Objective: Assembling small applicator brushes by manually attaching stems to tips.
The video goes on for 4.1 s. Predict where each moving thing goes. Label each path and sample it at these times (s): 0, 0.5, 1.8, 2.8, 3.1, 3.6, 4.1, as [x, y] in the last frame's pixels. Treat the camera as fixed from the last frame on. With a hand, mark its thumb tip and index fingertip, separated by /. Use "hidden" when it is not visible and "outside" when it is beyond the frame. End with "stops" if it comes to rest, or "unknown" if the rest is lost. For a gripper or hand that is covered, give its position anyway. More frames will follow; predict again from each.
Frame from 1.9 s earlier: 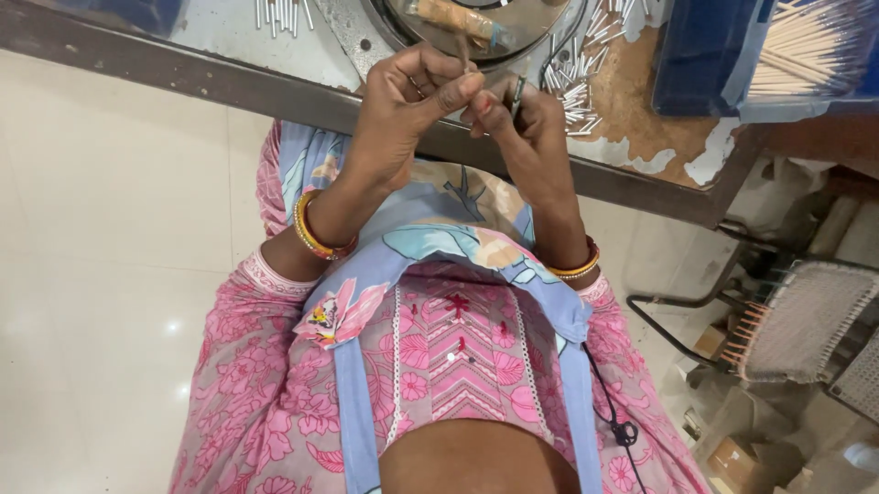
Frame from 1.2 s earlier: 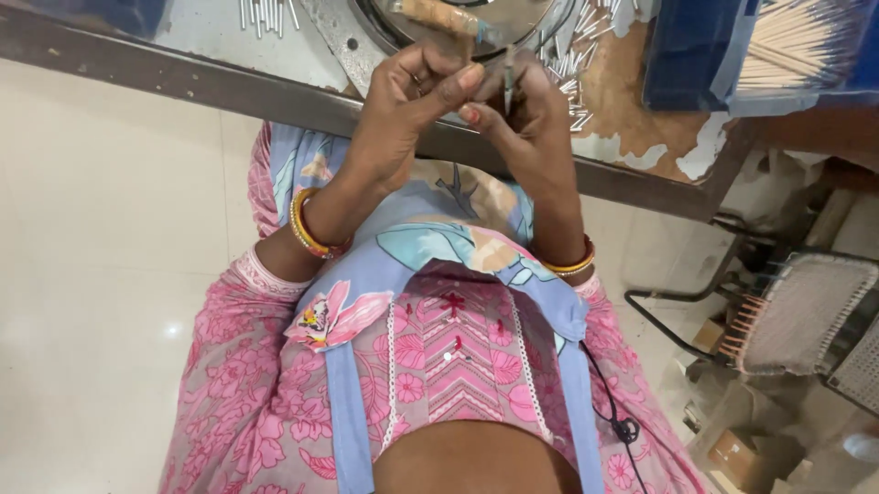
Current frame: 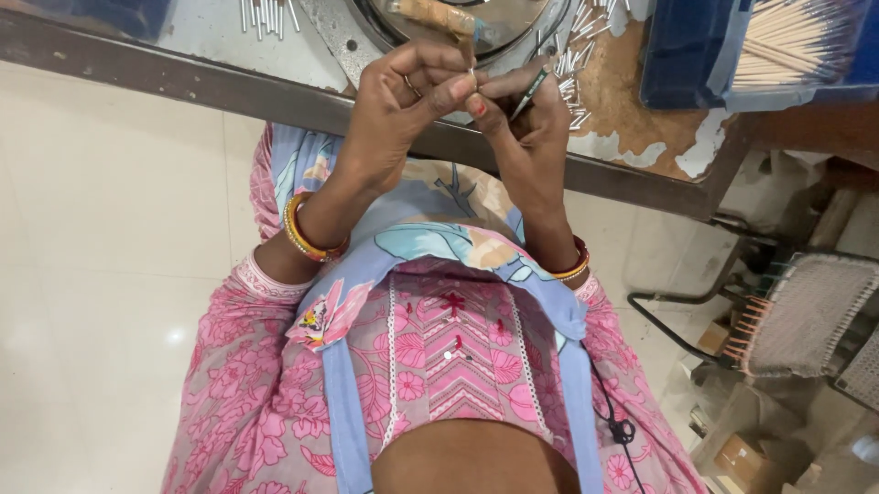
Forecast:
green-handled pointed tool: [529, 93] hidden hidden [517, 105] [513, 93] [615, 61] [614, 49]
small white tube: [472, 75] [488, 103] [479, 98] [469, 104] [463, 107] hidden hidden
left hand: [460, 86]/[462, 66] [467, 100]/[450, 63] [470, 113]/[477, 85] [459, 99]/[461, 83] [457, 100]/[442, 93] [202, 27]/[180, 30] [357, 53]/[349, 42]
right hand: [476, 103]/[487, 92] [501, 93]/[480, 73] [490, 82]/[497, 85] [470, 115]/[491, 104] [469, 113]/[486, 91] [601, 54]/[614, 48] [590, 45]/[606, 32]

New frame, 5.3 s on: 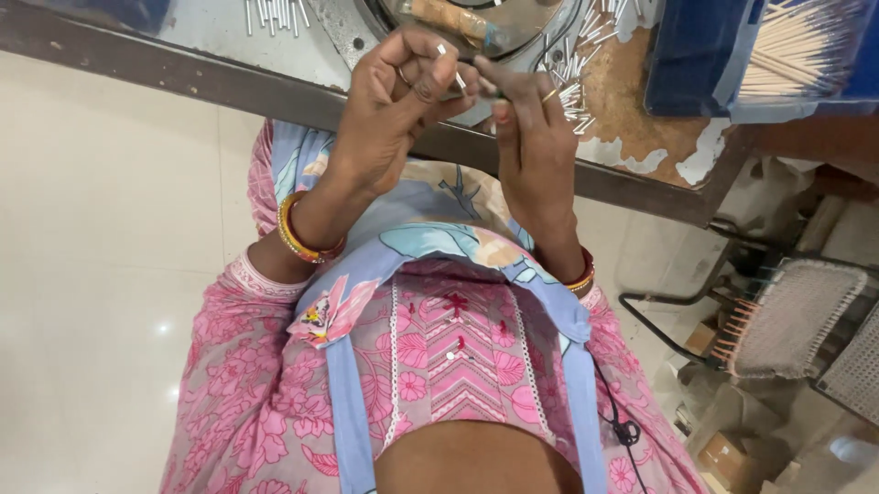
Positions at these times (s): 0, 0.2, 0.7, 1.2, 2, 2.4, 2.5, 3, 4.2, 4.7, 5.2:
green-handled pointed tool: [494, 96] [479, 95] [475, 97] [477, 100] [543, 77] [521, 98] [490, 103] [577, 74] [566, 91] [515, 103] [471, 92]
small white tube: [452, 67] [445, 60] [442, 61] [449, 72] [472, 98] [456, 81] [455, 80] hidden hidden hidden hidden
small white tube: hidden hidden hidden hidden hidden hidden hidden hidden [488, 92] [459, 79] [436, 56]
left hand: [444, 68]/[444, 62] [437, 60]/[437, 58] [438, 60]/[438, 51] [447, 77]/[451, 62] [457, 107]/[469, 97] [441, 80]/[459, 74] [443, 80]/[461, 73] [331, 41]/[313, 33] [476, 111]/[481, 79] [452, 75]/[460, 69] [431, 56]/[436, 51]
right hand: [492, 105]/[490, 69] [487, 108]/[480, 75] [485, 114]/[479, 84] [485, 109]/[483, 89] [488, 78]/[484, 80] [488, 79]/[476, 80] [465, 97]/[460, 96] [557, 63]/[548, 70] [539, 88]/[520, 81] [472, 97]/[484, 79] [477, 102]/[471, 78]

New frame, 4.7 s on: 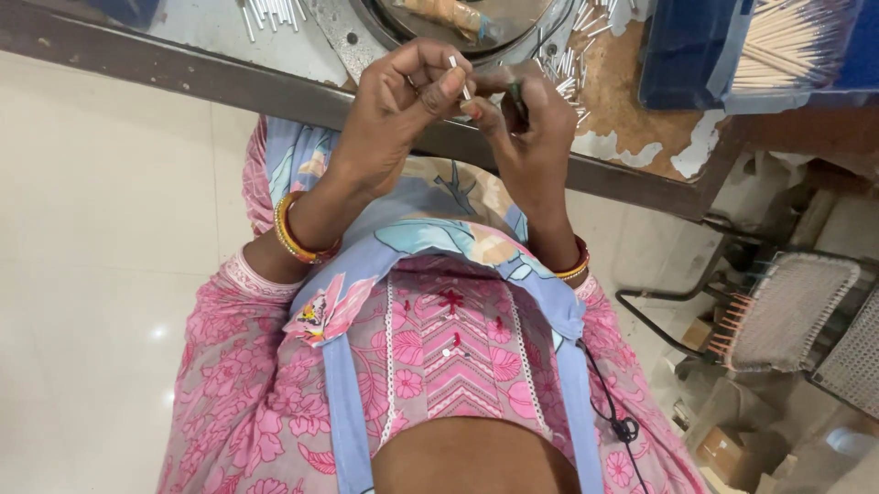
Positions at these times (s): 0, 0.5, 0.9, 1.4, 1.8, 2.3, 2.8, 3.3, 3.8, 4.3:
green-handled pointed tool: [516, 102] [472, 91] [470, 92] [544, 67] [542, 62] [494, 97] [604, 74] [599, 71] [558, 93] [498, 85]
small white tube: [460, 78] [437, 55] [447, 69] [468, 75] [467, 86] [450, 71] [231, 36] hidden hidden hidden
small white tube: hidden hidden hidden hidden hidden hidden hidden hidden [501, 62] [460, 50]
left hand: [453, 74]/[461, 68] [431, 55]/[437, 50] [446, 73]/[448, 67] [447, 87]/[464, 77] [452, 96]/[469, 86] [442, 82]/[454, 71] [246, 42]/[230, 41] [288, 38]/[273, 25] [486, 71]/[498, 65] [454, 51]/[464, 46]
right hand: [473, 96]/[485, 78] [478, 100]/[472, 77] [474, 105]/[469, 77] [492, 67]/[485, 56] [486, 63]/[482, 69] [459, 95]/[455, 98] [579, 70]/[589, 67] [576, 72]/[592, 68] [505, 85]/[517, 88] [499, 95]/[496, 58]

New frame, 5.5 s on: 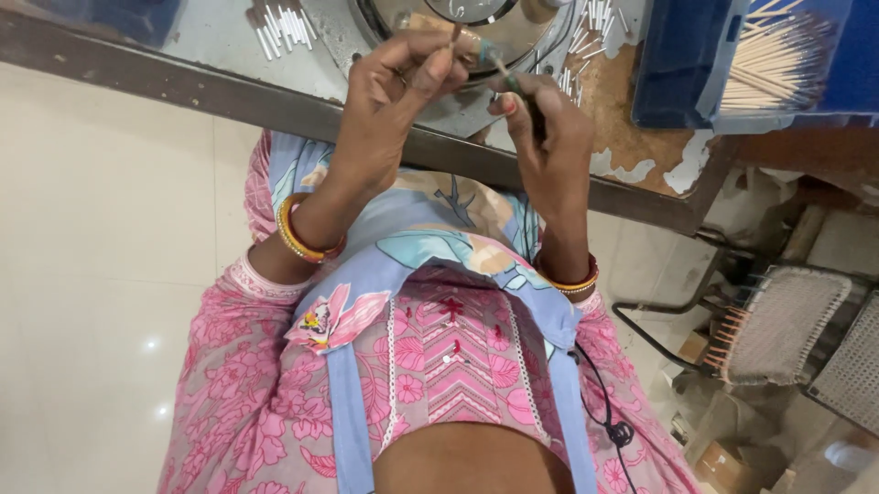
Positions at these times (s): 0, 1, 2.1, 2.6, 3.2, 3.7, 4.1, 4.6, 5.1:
green-handled pointed tool: [514, 85] [500, 103] [559, 71] [532, 88] [485, 83] [468, 88] [468, 90] [519, 55] [525, 72]
small white tube: [452, 51] [453, 64] hidden [244, 44] stops
small white tube: hidden hidden hidden [489, 76] [450, 56] [439, 48] [451, 67] [462, 81] [461, 96]
left hand: [444, 66]/[457, 50] [446, 77]/[458, 68] [267, 26]/[246, 14] [483, 95]/[483, 76] [441, 61]/[451, 55] [430, 52]/[437, 48] [449, 74]/[448, 63] [445, 90]/[461, 81] [447, 104]/[465, 94]
right hand: [504, 96]/[500, 82] [465, 90]/[461, 88] [544, 83]/[558, 77] [489, 92]/[509, 91] [474, 94]/[476, 65] [474, 107]/[473, 74] [472, 109]/[470, 85] [486, 67]/[481, 56] [481, 82]/[479, 78]

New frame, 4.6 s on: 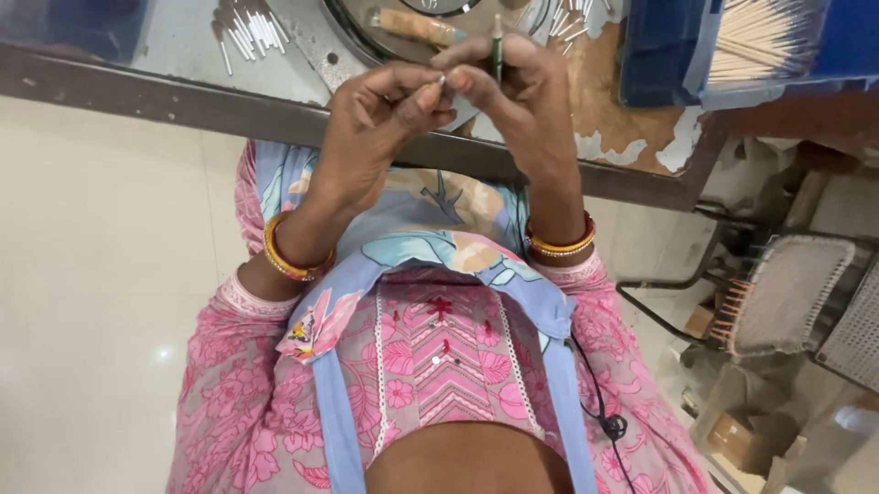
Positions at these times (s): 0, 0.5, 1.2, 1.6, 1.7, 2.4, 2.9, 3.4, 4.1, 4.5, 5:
green-handled pointed tool: [497, 54] [505, 70] [497, 85] [547, 68] [549, 66] [551, 80] [535, 83] [455, 87] [455, 88] [503, 54] [513, 56]
small white tube: [442, 82] [442, 98] [283, 61] [212, 45] hidden hidden hidden hidden hidden hidden hidden
small white tube: hidden hidden hidden hidden hidden [455, 80] [452, 79] [420, 47] [430, 65] [445, 76] [445, 81]
left hand: [425, 92]/[442, 83] [429, 106]/[447, 95] [357, 63]/[339, 61] [224, 51]/[200, 64] [234, 44]/[211, 56] [445, 86]/[447, 60] [450, 75]/[463, 71] [414, 46]/[418, 44] [433, 68]/[435, 59] [432, 83]/[451, 82] [433, 89]/[456, 78]
right hand: [465, 67]/[459, 57] [460, 82]/[459, 78] [483, 87]/[477, 89] [527, 76]/[545, 74] [524, 79]/[542, 75] [509, 71]/[516, 72] [467, 90]/[497, 55] [460, 99]/[453, 70] [465, 102]/[457, 83] [466, 65]/[460, 58] [475, 60]/[470, 61]

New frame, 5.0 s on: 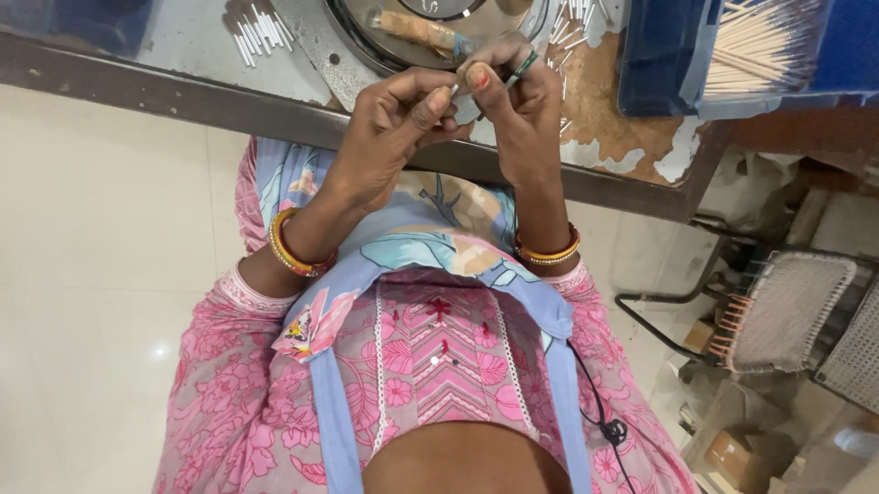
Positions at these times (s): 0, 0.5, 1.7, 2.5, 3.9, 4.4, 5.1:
green-handled pointed tool: [521, 69] [488, 103] [492, 109] [483, 108] [533, 100] [493, 94] [458, 95]
small white tube: [453, 91] [440, 75] [435, 101] [440, 96] [189, 59] stops
small white tube: hidden hidden hidden hidden [471, 95] [437, 82] [433, 71]
left hand: [440, 98]/[463, 87] [434, 83]/[439, 79] [425, 70]/[417, 96] [427, 83]/[410, 87] [459, 120]/[457, 91] [427, 78]/[435, 79] [429, 75]/[427, 69]
right hand: [482, 71]/[478, 71] [458, 95]/[453, 109] [450, 114]/[457, 108] [448, 100]/[460, 88] [502, 100]/[490, 92] [464, 97]/[466, 74] [458, 108]/[456, 89]

